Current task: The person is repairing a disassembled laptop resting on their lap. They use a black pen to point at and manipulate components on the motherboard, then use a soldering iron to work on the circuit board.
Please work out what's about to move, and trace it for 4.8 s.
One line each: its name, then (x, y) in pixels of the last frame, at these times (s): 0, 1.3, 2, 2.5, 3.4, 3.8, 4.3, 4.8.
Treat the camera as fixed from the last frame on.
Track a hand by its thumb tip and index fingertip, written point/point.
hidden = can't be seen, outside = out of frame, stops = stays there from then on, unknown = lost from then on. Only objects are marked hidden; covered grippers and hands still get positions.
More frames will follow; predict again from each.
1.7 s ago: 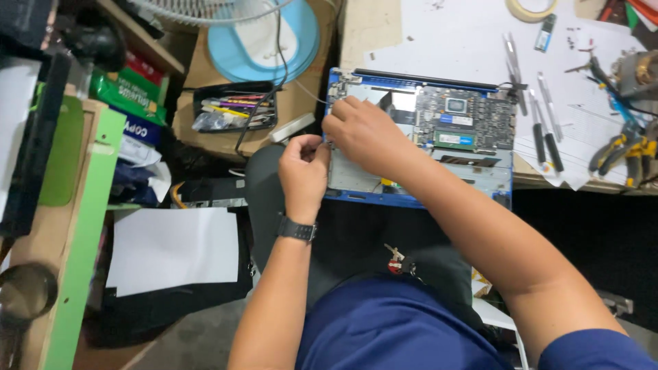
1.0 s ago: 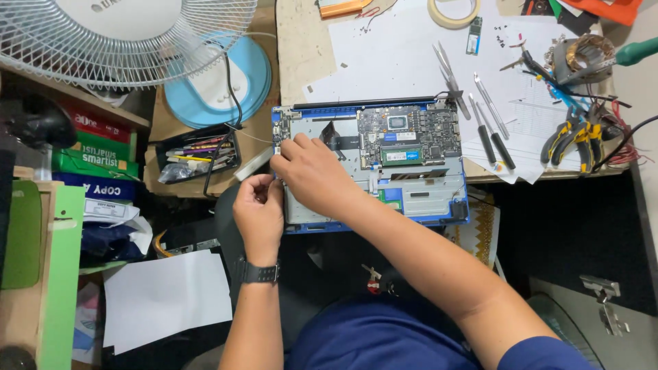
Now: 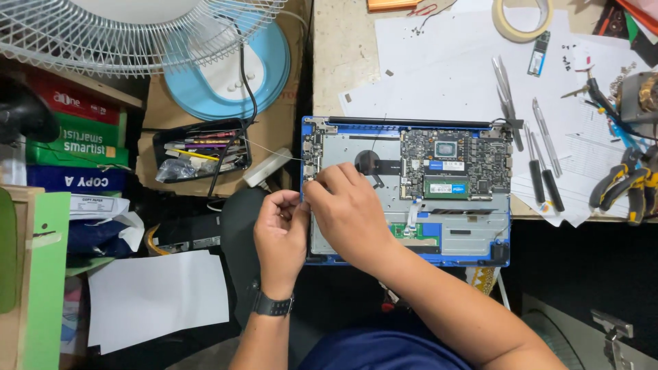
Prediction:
thin gray antenna wire: (283, 156) (319, 187) (322, 191) (291, 164) (312, 178) (313, 176) (318, 173) (319, 171)
left hand: (306, 203)/(299, 196) (300, 198)/(294, 191) (307, 205)/(294, 194) (309, 203)/(303, 192) (304, 194)/(301, 191) (307, 192)/(301, 192) (310, 183)/(302, 181) (312, 179)/(304, 178)
right hand: (312, 201)/(312, 195) (355, 237)/(350, 231) (359, 226)/(355, 221) (335, 199)/(311, 188) (327, 200)/(312, 193) (317, 194)/(317, 189) (320, 194)/(324, 192) (317, 198)/(319, 196)

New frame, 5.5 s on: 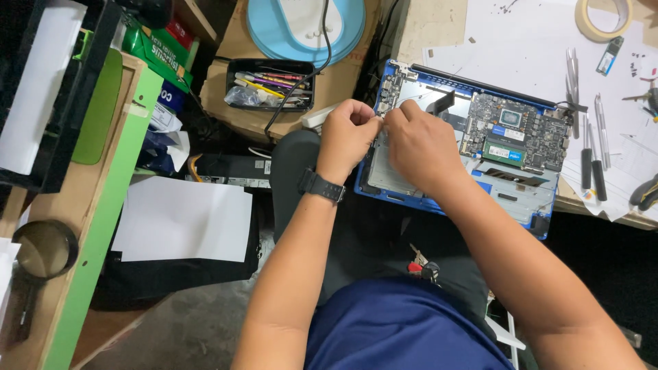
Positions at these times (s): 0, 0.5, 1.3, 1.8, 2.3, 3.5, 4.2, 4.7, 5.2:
silver metal tweezers: (574, 74) (574, 74) (574, 74) (574, 74) (574, 74) hidden (488, 141) (429, 137) (406, 139)
thin gray antenna wire: (381, 119) (388, 120) (406, 102) stops
left hand: (380, 119)/(373, 118) (382, 119)/(375, 117) (378, 120)/(371, 105) (379, 126)/(377, 117) (403, 130)/(400, 121) (408, 133)/(401, 126) (374, 117)/(371, 112) (374, 127)/(370, 117) (379, 125)/(365, 102)
right hand: (391, 130)/(394, 127) (396, 125)/(398, 122) (404, 137)/(399, 128) (400, 138)/(397, 126) (533, 154)/(536, 145) (570, 66)/(569, 67) (493, 131)/(484, 125) (436, 137)/(436, 134) (410, 143)/(406, 145)

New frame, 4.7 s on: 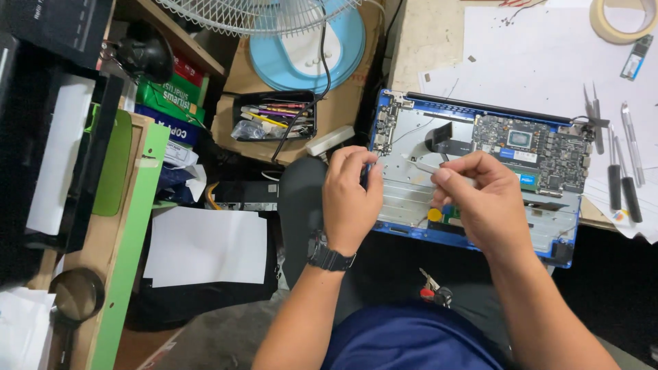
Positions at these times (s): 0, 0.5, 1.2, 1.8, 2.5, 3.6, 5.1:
silver metal tweezers: (436, 172) (413, 170) (403, 169) (400, 166) (402, 166) stops
left hand: (376, 167)/(371, 158) (384, 159)/(367, 136) (381, 159)/(368, 137) (381, 156)/(368, 134) (382, 155)/(369, 133) stops
right hand: (443, 173)/(444, 168) (417, 176)/(414, 176) (407, 172)/(406, 177) (404, 170)/(400, 177) (405, 169)/(401, 174) (409, 168)/(408, 167) (412, 165)/(410, 164)

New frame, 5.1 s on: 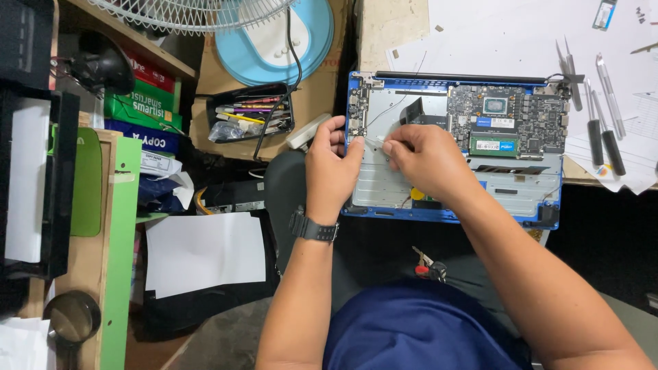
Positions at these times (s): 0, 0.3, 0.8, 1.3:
silver metal tweezers: (381, 145) (379, 146) (400, 150) (457, 183)
right hand: (388, 146)/(387, 146) (386, 146)/(387, 146) (399, 155)/(391, 143) (453, 188)/(443, 186)

